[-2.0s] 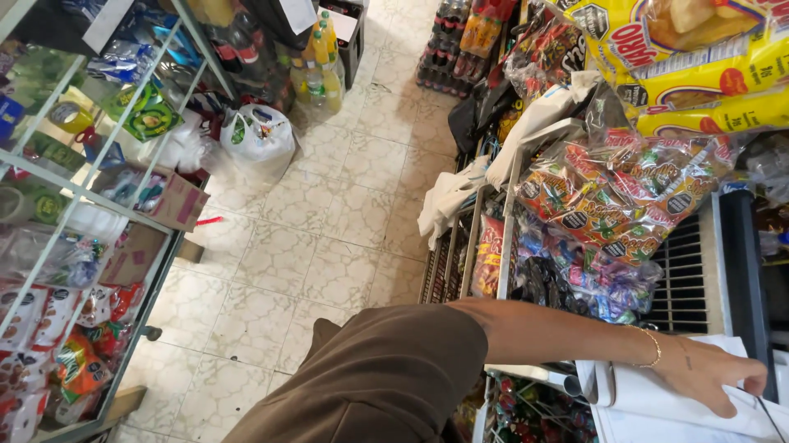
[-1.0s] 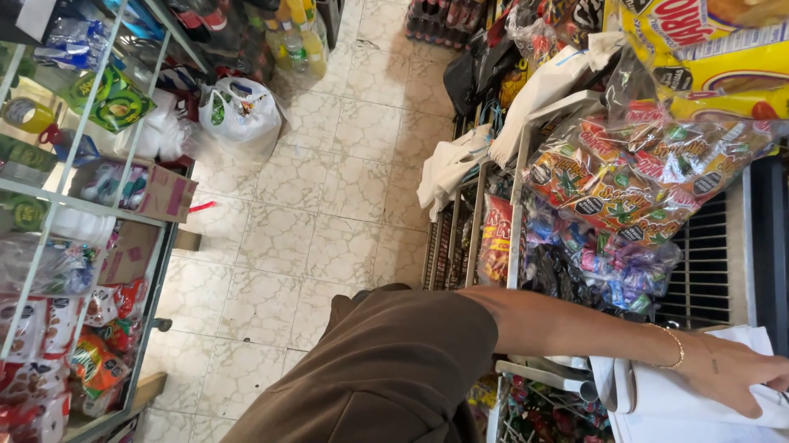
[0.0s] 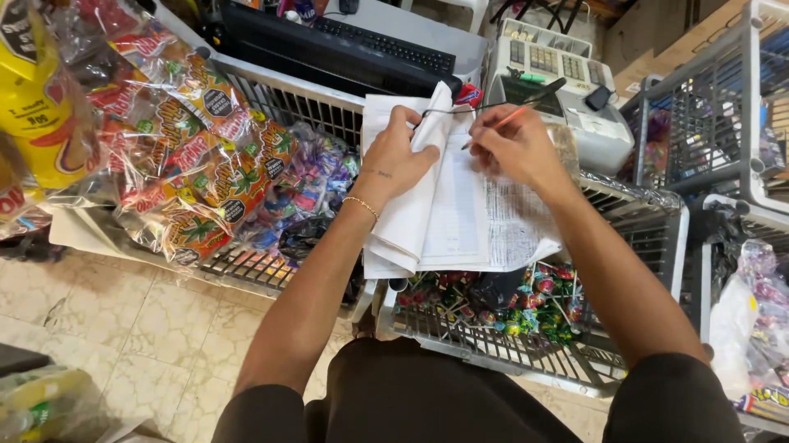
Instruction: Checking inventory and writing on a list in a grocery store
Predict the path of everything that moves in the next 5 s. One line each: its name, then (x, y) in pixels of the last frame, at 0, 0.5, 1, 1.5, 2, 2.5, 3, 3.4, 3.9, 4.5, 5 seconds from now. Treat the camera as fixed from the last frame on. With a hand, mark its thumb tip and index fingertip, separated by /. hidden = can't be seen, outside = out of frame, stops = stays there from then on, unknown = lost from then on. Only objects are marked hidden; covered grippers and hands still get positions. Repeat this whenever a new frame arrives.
orange pen with black cap on a cord: (512, 116) (510, 133) (508, 134) (507, 133) (508, 134) (511, 133) (505, 142) (517, 142) (511, 137) (516, 110) (474, 93)
left hand: (436, 154)/(417, 125) (439, 157)/(422, 127) (440, 156)/(422, 127) (438, 157)/(422, 127) (437, 158)/(421, 128) (436, 158)/(420, 129) (439, 158)/(421, 128) (452, 166)/(427, 130) (437, 179)/(445, 107) (429, 168)/(447, 150) (433, 168)/(447, 150)
right hand: (473, 135)/(475, 138) (473, 151)/(476, 150) (472, 153)/(475, 154) (470, 152)/(474, 152) (471, 153)/(476, 154) (474, 152)/(478, 154) (470, 148)/(473, 141) (484, 156)/(485, 162) (491, 155)/(501, 181) (504, 114)/(495, 141) (469, 97)/(459, 113)

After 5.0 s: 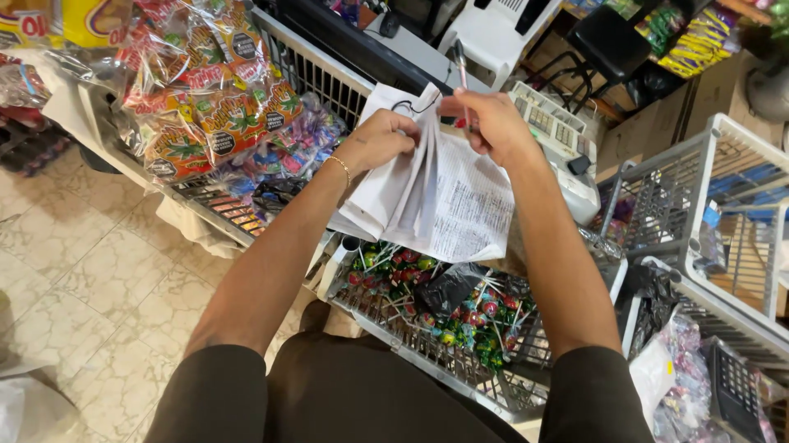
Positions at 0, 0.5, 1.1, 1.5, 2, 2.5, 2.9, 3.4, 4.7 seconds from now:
orange pen with black cap on a cord: (465, 94) (476, 101) (483, 167) (480, 175) (480, 176) (481, 178) (479, 176) (485, 173) (487, 171)
left hand: (415, 153)/(431, 143) (416, 155)/(436, 157) (430, 161)/(445, 153) (425, 161)/(443, 154) stops
right hand: (459, 94)/(448, 109) (463, 123)/(463, 132) (448, 170)/(446, 171) (446, 177)/(445, 178) (446, 177)/(447, 179) (444, 180)/(446, 181) (445, 181)/(445, 183) stops

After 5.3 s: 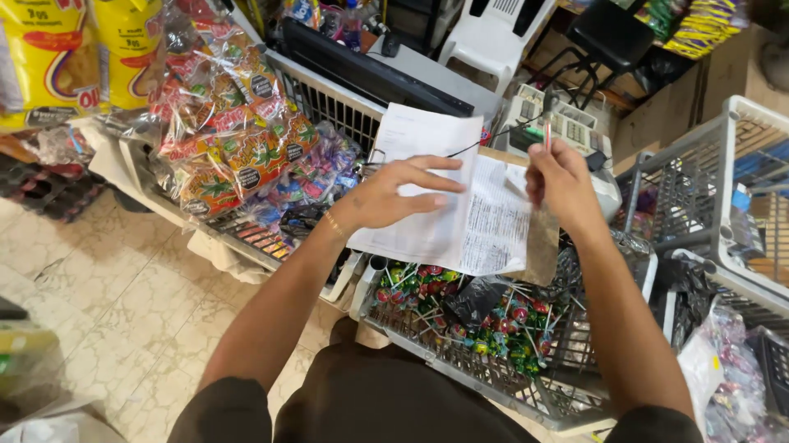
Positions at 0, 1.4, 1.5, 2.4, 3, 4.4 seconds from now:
clipboard with paper sheets: (454, 199) (254, 348) (217, 369) (301, 284) (386, 204) (410, 216)
orange pen with black cap on a cord: (547, 138) (338, 254) (296, 280) (414, 212) (463, 110) (465, 120)
left hand: (437, 198)/(459, 185) (123, 367)/(138, 360) (91, 398)/(109, 387) (217, 273)/(218, 247) (301, 187)/(293, 165) (395, 205)/(392, 198)
right hand: (535, 149)/(529, 165) (351, 267)/(348, 257) (307, 290)/(303, 278) (411, 213)/(424, 238) (445, 128)/(462, 137) (446, 157)/(461, 147)

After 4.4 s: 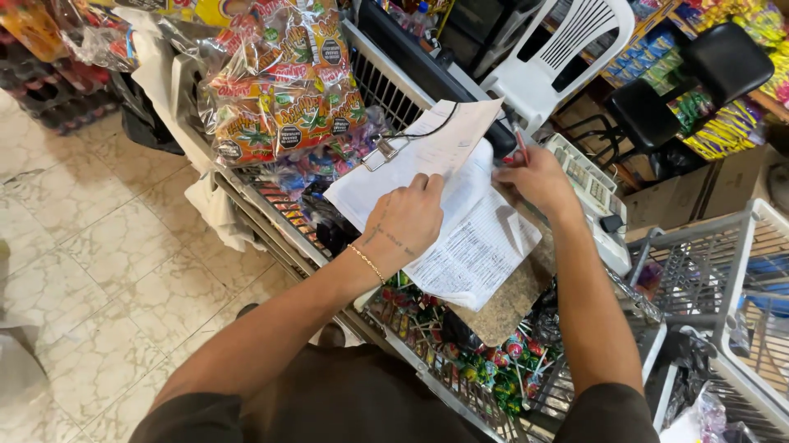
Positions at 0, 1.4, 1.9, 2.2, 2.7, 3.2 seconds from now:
orange pen with black cap on a cord: (521, 148) (521, 170) stops
left hand: (433, 210)/(432, 202) (446, 192)/(431, 194) (442, 192)/(432, 188) (441, 193)/(434, 175) (442, 194)/(436, 174) (447, 202)/(439, 190)
right hand: (492, 178)/(509, 173) (483, 178)/(483, 174) stops

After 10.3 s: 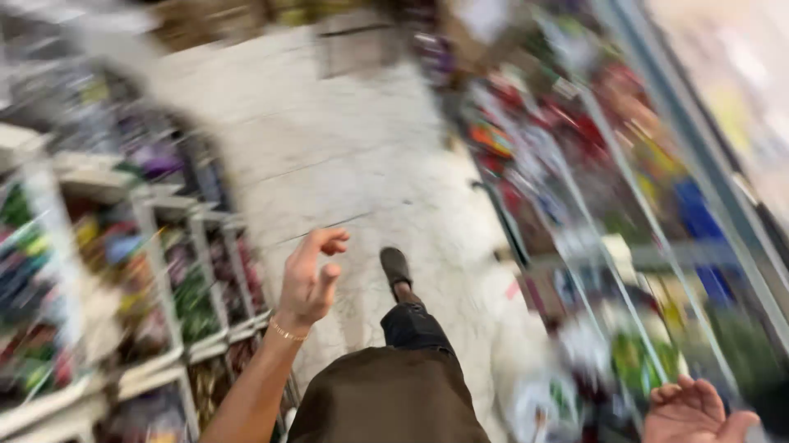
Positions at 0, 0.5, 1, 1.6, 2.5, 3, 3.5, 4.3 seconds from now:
left hand: (330, 271)/(344, 235) outside outside outside outside outside outside outside
right hand: (749, 418)/(700, 386) (210, 33)/(209, 48) outside outside outside outside outside outside

